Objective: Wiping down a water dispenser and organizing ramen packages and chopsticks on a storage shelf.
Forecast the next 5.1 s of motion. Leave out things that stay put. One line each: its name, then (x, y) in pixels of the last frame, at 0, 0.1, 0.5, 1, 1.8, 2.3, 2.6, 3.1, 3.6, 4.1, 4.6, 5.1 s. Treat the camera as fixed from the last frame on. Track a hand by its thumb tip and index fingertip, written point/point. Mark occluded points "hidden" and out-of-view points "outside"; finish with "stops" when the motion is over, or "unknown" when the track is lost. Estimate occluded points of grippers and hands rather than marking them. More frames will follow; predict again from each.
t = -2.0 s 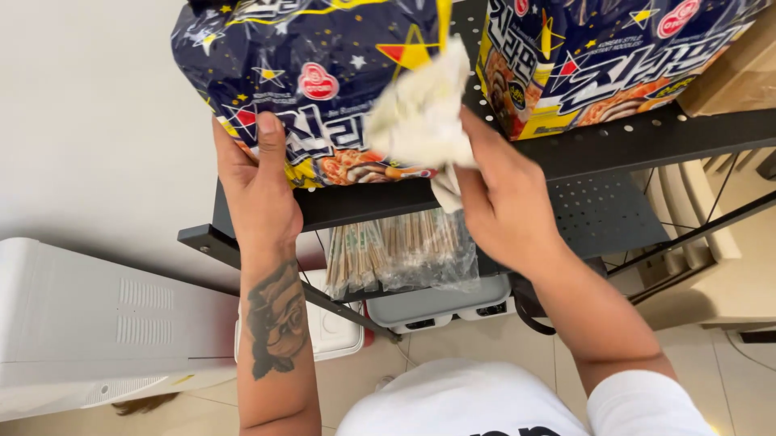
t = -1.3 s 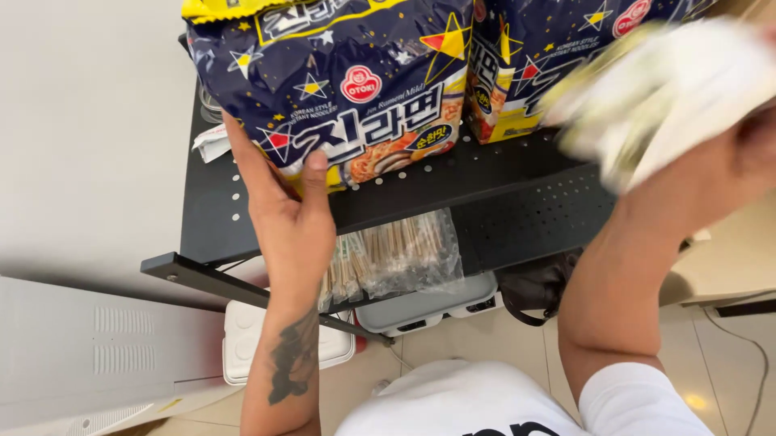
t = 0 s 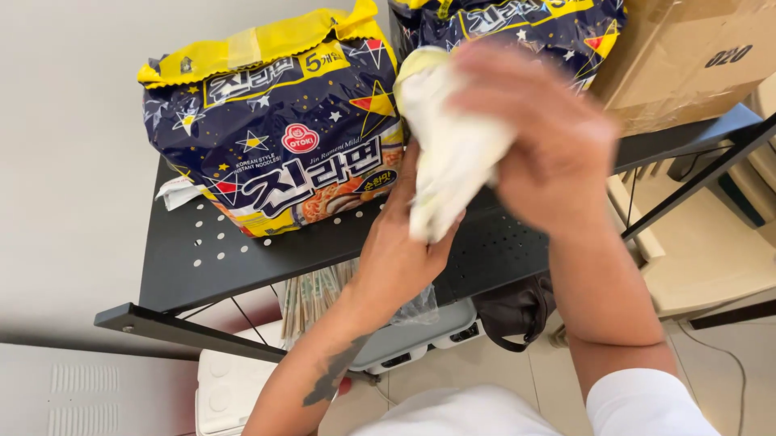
white and yellow cloth: (446, 136) (518, 75) (453, 224) (326, 96) (453, 194) (543, 184) (449, 212) (311, 252) (285, 262) (359, 244) (435, 220) (345, 257)
left hand: (453, 215)/(437, 158) (453, 210)/(446, 155) (473, 266)/(468, 204) (290, 152)/(195, 68) (411, 257)/(404, 208) (525, 216)/(515, 177) (431, 254)/(423, 217) (318, 275)/(288, 252) (287, 288)/(257, 261) (344, 279)/(324, 251) (416, 255)/(406, 220) (306, 316)/(315, 263)
right hand: (467, 124)/(449, 102) (553, 48)/(558, 20) (481, 219)/(453, 204) (346, 77)/(303, 25) (441, 233)/(413, 211) (545, 191)/(537, 169) (467, 239)/(438, 209) (317, 261)/(289, 245) (296, 289)/(253, 263) (364, 269)/(337, 248) (435, 246)/(416, 219) (336, 294)/(316, 253)

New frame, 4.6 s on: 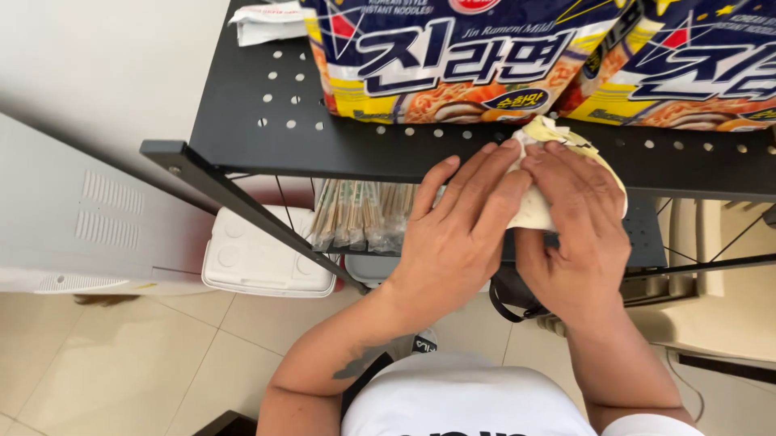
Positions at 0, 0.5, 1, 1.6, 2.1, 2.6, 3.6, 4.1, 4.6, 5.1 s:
white and yellow cloth: (552, 176) (427, 179) (446, 173) outside (661, 193) (494, 256) (606, 242) (537, 229) (544, 222) (539, 226)
left hand: (505, 208)/(520, 163) (358, 228)/(392, 174) (409, 221)/(418, 172) (773, 217)/outside (598, 235)/(633, 198) (471, 255)/(494, 243) (554, 253)/(576, 230) (501, 261)/(514, 228) (525, 251)/(525, 215) (522, 248)/(537, 216)
right hand: (528, 204)/(530, 166) (398, 217)/(398, 162) (431, 218)/(424, 153) (767, 212)/outside (616, 214)/(630, 191) (512, 265)/(495, 246) (586, 256)/(589, 230) (530, 249)/(527, 222) (524, 248)/(528, 218) (532, 253)/(526, 232)

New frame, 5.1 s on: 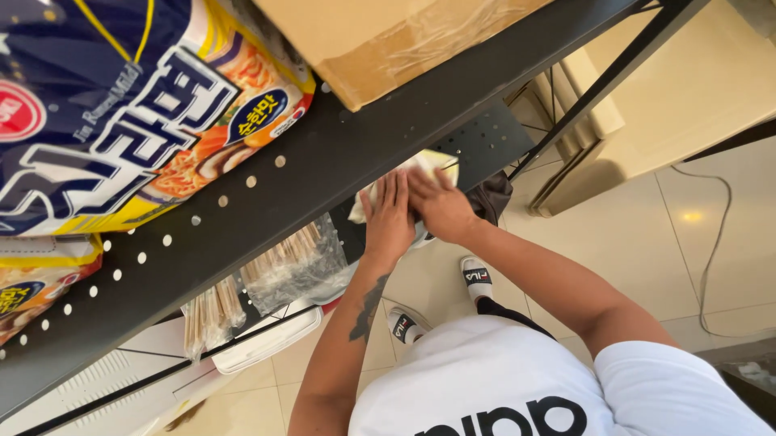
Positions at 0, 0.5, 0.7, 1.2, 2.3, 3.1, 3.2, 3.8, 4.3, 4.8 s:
white and yellow cloth: (412, 179) (402, 190) (391, 207) (320, 225) (349, 245) (299, 335) (317, 327) (291, 278) (330, 298) (379, 243)
large clear bag of chopsticks: (298, 262) (298, 262) (298, 262) (298, 262) (307, 261) (333, 254) (334, 255) (345, 274) (344, 257) (325, 246)
left hand: (410, 210)/(402, 173) (404, 231)/(387, 200) (407, 256)/(390, 224) (315, 277)/(277, 271) (323, 272)/(318, 268) (339, 310)/(323, 294) (339, 312)/(324, 295) (341, 314)/(326, 298) (341, 317)/(328, 300) (321, 295)/(310, 269)
right hand: (423, 208)/(406, 191) (402, 220)/(386, 192) (404, 229)/(383, 216) (328, 240)/(320, 228) (339, 251)/(351, 245) (330, 324)/(307, 326) (344, 313)/(317, 324) (315, 256)/(285, 263) (361, 285)/(323, 292) (378, 230)/(376, 208)

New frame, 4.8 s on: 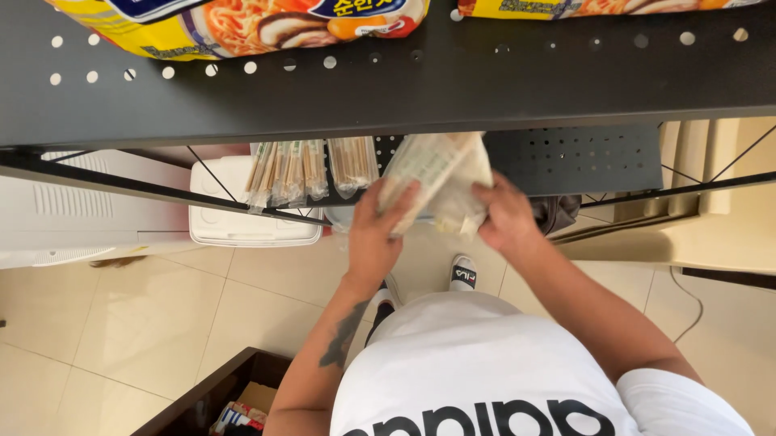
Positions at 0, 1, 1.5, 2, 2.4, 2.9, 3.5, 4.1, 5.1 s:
white and yellow cloth: (463, 200) (513, 169) (518, 151) (435, 165) (422, 164) (405, 161) (413, 208) (493, 222) (572, 154)
large clear bag of chopsticks: (430, 176) (436, 188) (441, 187) (435, 197) (439, 186) (439, 192) (451, 180) (462, 191) (507, 163)
left hand: (398, 218)/(416, 189) (407, 222)/(378, 196) (415, 231)/(384, 198) (417, 232)/(387, 200) (421, 232)/(379, 196) (413, 213)/(386, 195) (410, 220)/(383, 200) (431, 215)/(408, 197) (490, 190)/(467, 145)
right hand: (473, 188)/(478, 167) (527, 179)/(521, 152) (518, 160)/(505, 147) (458, 166)/(445, 153) (447, 161)/(425, 144) (438, 175)/(404, 147) (434, 237)/(404, 217) (482, 212)/(483, 214) (571, 142)/(572, 130)

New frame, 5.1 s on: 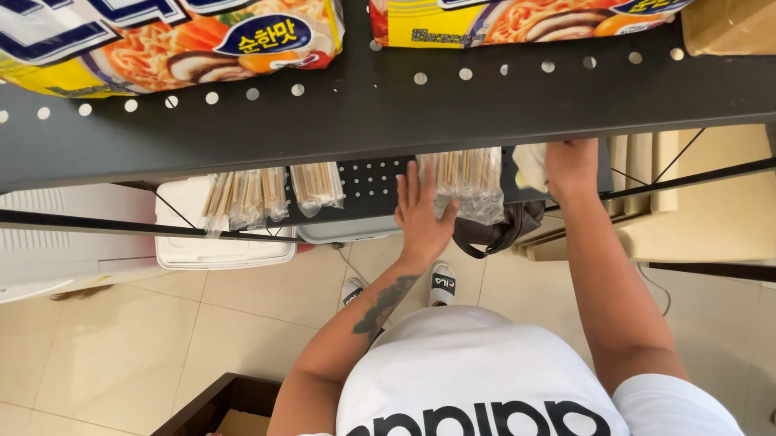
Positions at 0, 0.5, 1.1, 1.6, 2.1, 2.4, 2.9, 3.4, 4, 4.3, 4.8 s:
white and yellow cloth: (531, 167) (488, 212) (443, 202) (398, 206) (419, 191) (361, 194) (339, 170) (408, 225) (412, 251) (445, 241) (343, 180)
slim clear bag of chopsticks: (316, 187) (316, 187) (316, 187) (323, 176) (343, 202) (352, 211) (353, 218) (352, 212) (373, 221) (371, 222) (373, 234)
left hand: (456, 205)/(431, 163) (453, 233)/(446, 195) (416, 228)/(423, 213) (352, 184)/(345, 159) (347, 222)/(332, 197) (371, 243)/(339, 209) (374, 248)/(347, 215) (368, 250)/(340, 214) (386, 238)/(387, 228) (383, 246)/(386, 232) (344, 227)/(393, 229)
right hand: (530, 156)/(530, 144) (495, 182)/(463, 169) (455, 190)/(430, 175) (403, 197)/(402, 180) (431, 173)/(429, 159) (386, 229)/(370, 206) (368, 178)/(349, 162) (421, 227)/(417, 212) (376, 217)/(393, 220) (438, 237)/(437, 217) (363, 198)/(337, 172)

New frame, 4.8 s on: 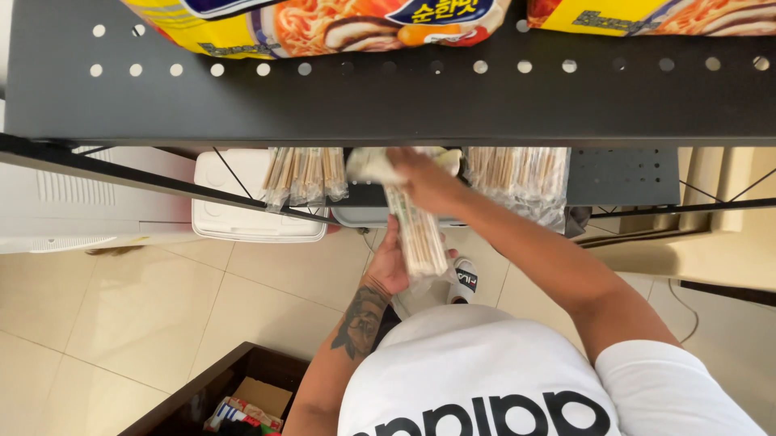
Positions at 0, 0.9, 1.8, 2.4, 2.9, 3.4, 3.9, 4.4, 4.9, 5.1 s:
white and yellow cloth: (388, 165) (399, 270) (451, 154) (492, 173) (510, 242) (444, 273) (456, 251) (470, 228) (484, 205) (456, 215)
slim clear bag of chopsticks: (415, 220) (403, 199) (406, 209) (426, 205) (452, 184) (436, 182) (438, 192) (445, 182) (431, 171) (431, 171)
left hand: (384, 212)/(431, 218) (379, 212)/(423, 218) (417, 249)/(417, 230) (387, 230)/(414, 206) (396, 156)/(405, 144) (439, 171)/(419, 136) (456, 212)/(435, 178) (485, 214)/(480, 178) (484, 214)/(482, 204) (435, 214)/(435, 192)
right hand: (405, 184)/(383, 156) (438, 276)/(395, 271) (436, 162)/(428, 151) (448, 146)/(452, 125) (492, 211)/(503, 194) (433, 256)/(438, 247) (439, 202)/(421, 180) (489, 191)/(476, 184) (517, 203)/(477, 183) (472, 208)/(453, 190)

